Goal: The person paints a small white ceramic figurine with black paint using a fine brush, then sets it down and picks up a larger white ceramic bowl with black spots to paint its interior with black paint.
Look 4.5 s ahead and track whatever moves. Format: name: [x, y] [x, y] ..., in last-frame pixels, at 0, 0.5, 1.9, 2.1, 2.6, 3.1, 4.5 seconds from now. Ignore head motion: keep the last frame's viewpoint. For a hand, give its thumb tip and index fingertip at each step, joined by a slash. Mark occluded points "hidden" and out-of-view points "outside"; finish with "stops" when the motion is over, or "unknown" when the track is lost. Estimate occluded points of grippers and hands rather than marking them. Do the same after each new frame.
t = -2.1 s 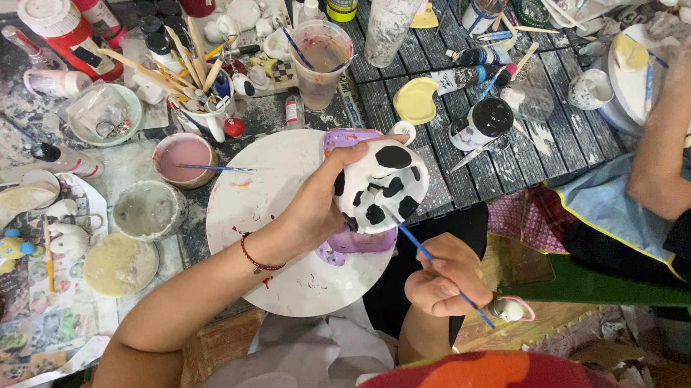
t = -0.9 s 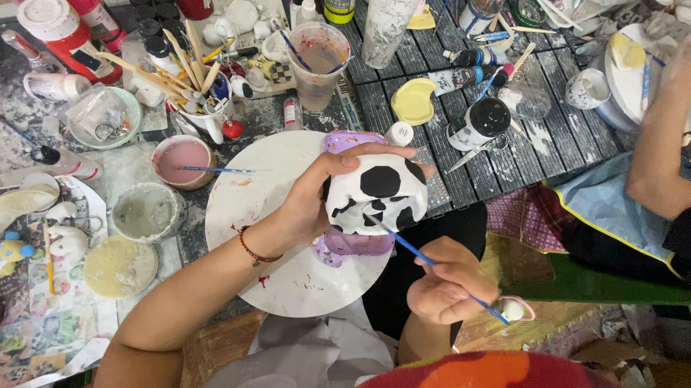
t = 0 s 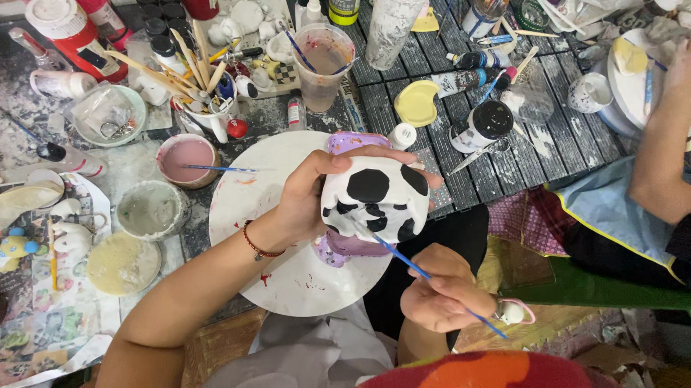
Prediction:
white ceramic bowl with black spots: [375, 199] [373, 198] [329, 147] [316, 164] [290, 195] [302, 213] [305, 212]
fine blue paintbrush: [434, 285] [445, 285] [413, 197] [417, 196] [470, 225] [380, 231] [358, 222]
left hand: [346, 161]/[416, 160] [343, 153]/[416, 153] [297, 104]/[350, 126] [288, 123]/[334, 145] [277, 151]/[314, 194] [291, 163]/[322, 178] [295, 165]/[325, 181]
right hand: [448, 299]/[444, 278] [462, 299]/[454, 277] [424, 191]/[417, 195] [432, 190]/[422, 192] [498, 238]/[509, 224] [396, 244]/[408, 230] [365, 228]/[377, 222]

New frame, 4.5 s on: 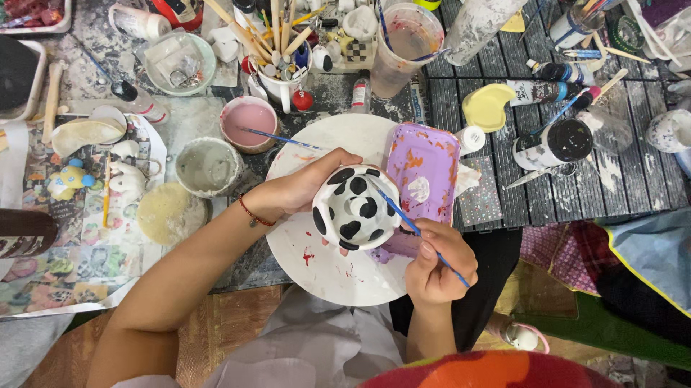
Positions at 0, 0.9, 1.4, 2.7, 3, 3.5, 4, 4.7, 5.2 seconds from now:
white ceramic bowl with black spots: [356, 207] [357, 206] [358, 207] [360, 207] [356, 196] [361, 193] [361, 188] [360, 195] [360, 207]
fine blue paintbrush: [419, 233] [416, 232] [419, 236] [429, 244] [489, 270] [473, 214] [470, 211] [435, 256] [434, 259]
left hand: [357, 158]/[382, 180] [356, 158]/[379, 179] [357, 158]/[380, 180] [356, 158]/[375, 191] [346, 144]/[379, 182] [347, 146]/[379, 188] [353, 136]/[392, 178] [358, 146]/[388, 194] [364, 157]/[398, 182]
right hand: [425, 241]/[438, 236] [423, 241]/[434, 235] [429, 249]/[441, 239] [436, 253]/[447, 243] [505, 265]/[515, 268] [493, 216]/[492, 214] [489, 215]/[488, 214] [450, 280]/[457, 261] [447, 281]/[450, 262]

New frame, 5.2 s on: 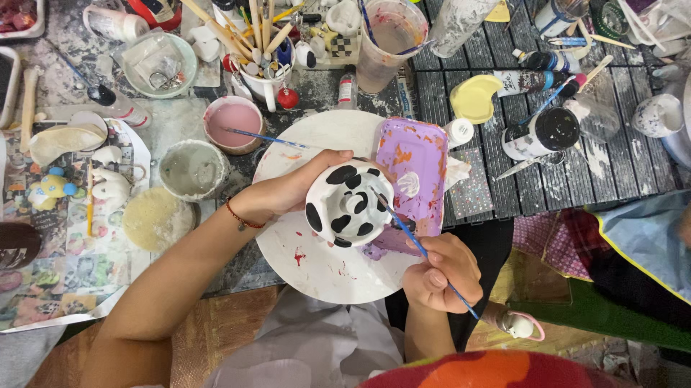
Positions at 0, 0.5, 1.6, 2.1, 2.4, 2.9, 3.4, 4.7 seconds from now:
fine blue paintbrush: [424, 252] [414, 249] [416, 255] [419, 257] [411, 246] [415, 257] [483, 226] [440, 278]
left hand: [351, 151]/[386, 176] [353, 152]/[393, 182] [354, 159]/[396, 177] [356, 158]/[399, 179] [356, 158]/[399, 179] [357, 159]/[398, 183] [341, 141]/[386, 169] [346, 152]/[376, 179]
right hand: [437, 274]/[441, 254] [421, 264]/[430, 250] [425, 272]/[432, 260] [430, 276]/[433, 260] [419, 268]/[428, 251] [427, 277]/[435, 262] [509, 236]/[502, 229] [470, 307]/[467, 281]

